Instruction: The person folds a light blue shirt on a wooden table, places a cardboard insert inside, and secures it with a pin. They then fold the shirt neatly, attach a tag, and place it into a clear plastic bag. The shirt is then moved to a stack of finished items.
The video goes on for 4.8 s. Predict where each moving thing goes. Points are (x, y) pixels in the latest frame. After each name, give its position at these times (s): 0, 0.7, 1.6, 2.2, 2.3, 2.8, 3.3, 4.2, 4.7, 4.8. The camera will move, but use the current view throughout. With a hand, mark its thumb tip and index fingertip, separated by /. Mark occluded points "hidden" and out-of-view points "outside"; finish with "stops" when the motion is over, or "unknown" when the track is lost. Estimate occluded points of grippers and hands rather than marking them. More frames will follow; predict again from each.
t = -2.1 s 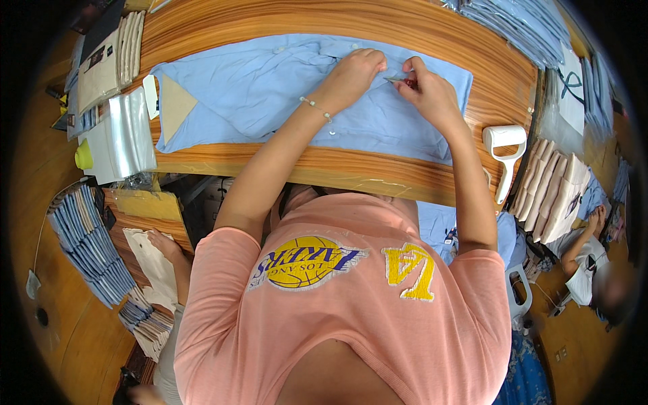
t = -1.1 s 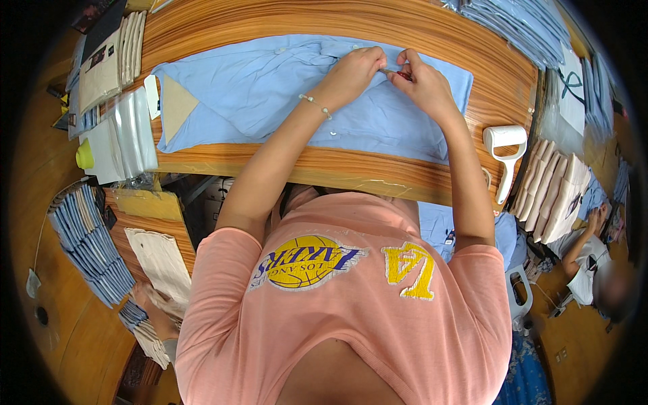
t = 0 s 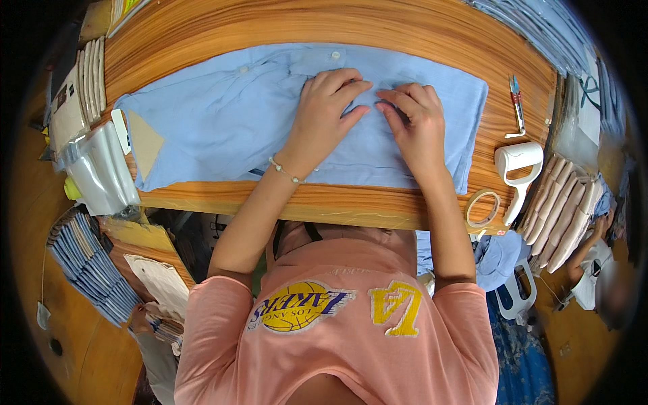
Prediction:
light blue shirt: (302, 116) (302, 116) (279, 119) (284, 119) stops
left hand: (366, 111)/(369, 87) (370, 107)/(374, 85) (351, 68)/(353, 60) (352, 79)/(342, 57) (355, 79)/(343, 59) (350, 84)/(344, 69) (356, 83)/(344, 68) (363, 94)/(342, 82) stops
right hand: (385, 107)/(384, 98) (390, 94)/(393, 86) (360, 83)/(362, 77) (363, 85)/(371, 81) (364, 87)/(370, 83) (363, 87)/(370, 80) (363, 91)/(368, 81) (373, 105)/(374, 101) (382, 106)/(378, 102) (383, 107)/(380, 104)

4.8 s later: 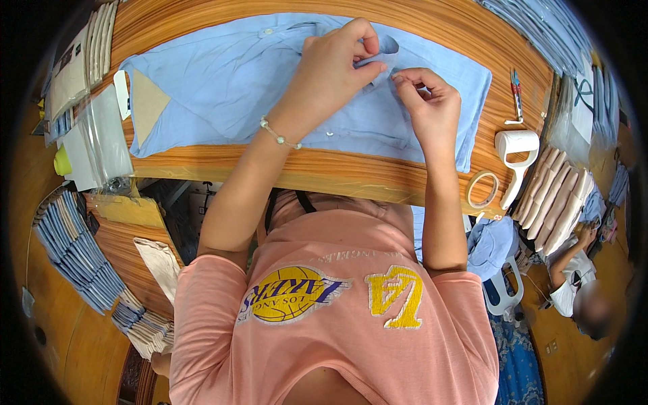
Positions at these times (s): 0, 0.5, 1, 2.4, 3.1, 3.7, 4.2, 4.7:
light blue shirt: (304, 85) (302, 84) (304, 84) (303, 85) (290, 84) (305, 84) (261, 85) (252, 95)
left hand: (385, 67)/(365, 54) (379, 62)/(362, 49) (379, 61)/(368, 52) (311, 141)/(308, 128) (297, 130)/(289, 115) (361, 83)/(365, 58) (368, 64)/(366, 54) (387, 99)/(404, 59)
right hand: (398, 82)/(395, 78) (390, 72)/(389, 76) (390, 63)/(388, 71) (415, 62)/(421, 59) (478, 112)/(492, 110) (465, 112)/(467, 96) (419, 93)/(422, 57) (423, 69)/(422, 55)

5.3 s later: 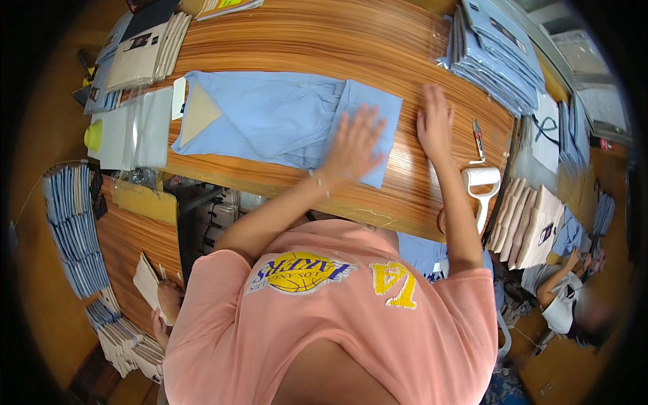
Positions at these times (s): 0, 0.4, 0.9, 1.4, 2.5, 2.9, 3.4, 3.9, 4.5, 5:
light blue shirt: (289, 119) (275, 122) (268, 118) (321, 133) (316, 116) stops
left hand: (384, 158)/(381, 119) (376, 185)/(371, 146) (370, 177)/(368, 143) (278, 116)/(298, 111) (257, 96)/(262, 94) (256, 90)/(261, 95) (266, 96)/(258, 111) (279, 122)/(271, 128) (320, 132)/(338, 119) (340, 173)/(340, 166)
right hand: (418, 110)/(426, 87) (398, 110)/(374, 105) (389, 113)/(364, 112) (361, 89)/(346, 82) (340, 60)/(337, 61) (337, 59)/(336, 60) (335, 56)/(335, 58) (333, 54)/(333, 56) (331, 55)/(333, 45) (328, 54)/(332, 46)

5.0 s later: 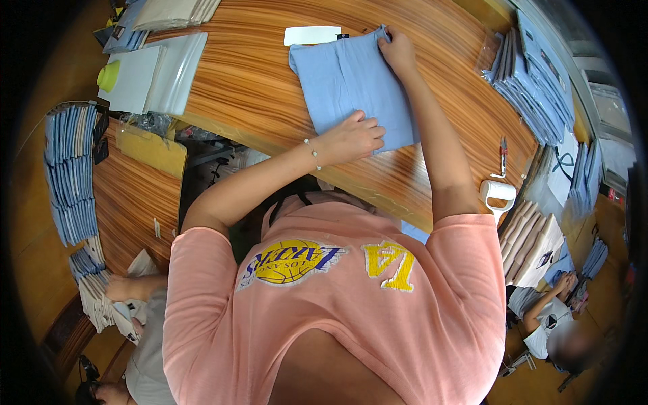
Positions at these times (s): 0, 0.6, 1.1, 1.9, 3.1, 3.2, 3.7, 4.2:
red thread snips: (503, 155) (503, 155) (503, 155) (503, 155) (389, 156) stops
left hand: (369, 155)/(371, 147) (361, 162)/(359, 160) (380, 149)/(381, 142) (378, 141)/(375, 137) (380, 133)/(377, 133) stops
right hand: (379, 37)/(385, 31) (379, 37)/(384, 32) (378, 36)/(385, 31) (382, 34)/(384, 34) (385, 158)/(392, 151) stops

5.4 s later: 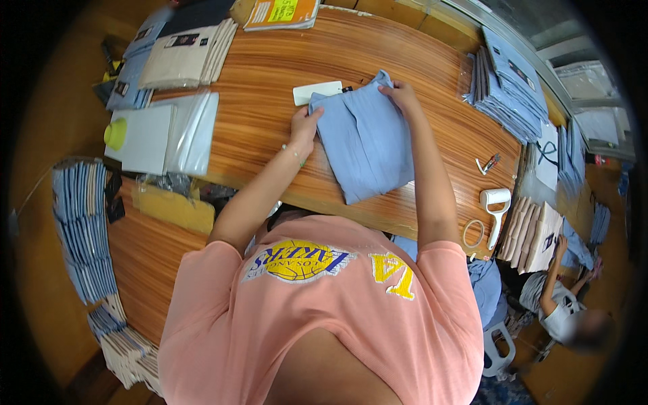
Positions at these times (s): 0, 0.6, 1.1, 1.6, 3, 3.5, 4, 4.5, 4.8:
light blue shirt: (367, 140) (366, 143) (355, 164) (357, 162) stops
left hand: (323, 106)/(322, 106) (302, 170)/(311, 164) (297, 178)/(299, 173) (308, 194)/(312, 191) (306, 204)/(302, 194) (362, 130)/(364, 122) (367, 122)/(365, 113) (362, 176)/(369, 172) (361, 176)/(361, 173)
right hand: (379, 88)/(383, 88) (401, 200)/(403, 191) (392, 218)/(394, 209) (376, 223)/(374, 217) (373, 230)/(374, 226) (394, 159)/(394, 153) (403, 145)/(408, 140) (377, 186)/(379, 184) (369, 180)/(374, 176)

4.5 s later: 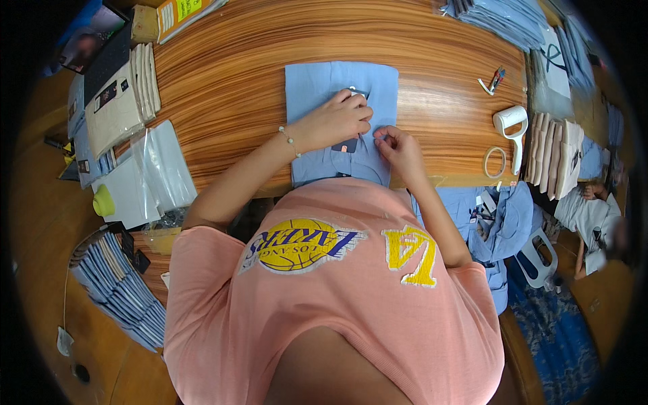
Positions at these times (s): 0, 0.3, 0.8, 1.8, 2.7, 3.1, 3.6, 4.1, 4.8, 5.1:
red thread snips: (497, 80) (497, 80) (497, 80) (411, 105) (464, 106) (484, 91) stops
left hand: (354, 138)/(361, 131) (354, 139)/(353, 135) (359, 137)/(358, 129) (362, 112)/(362, 111) (429, 175)/(430, 169) (370, 136)/(377, 117) (333, 146)/(336, 137) (333, 134)/(335, 125) (333, 164)/(349, 139) (337, 134)/(334, 95)
right hand: (376, 142)/(377, 137) (365, 140)/(369, 132) (412, 103)/(412, 103) (413, 115)/(414, 103) (458, 111)/(462, 105) (480, 96)/(489, 86) (352, 140)/(355, 133) (346, 133)/(351, 131) (415, 154)/(421, 140) (464, 192)/(469, 185)

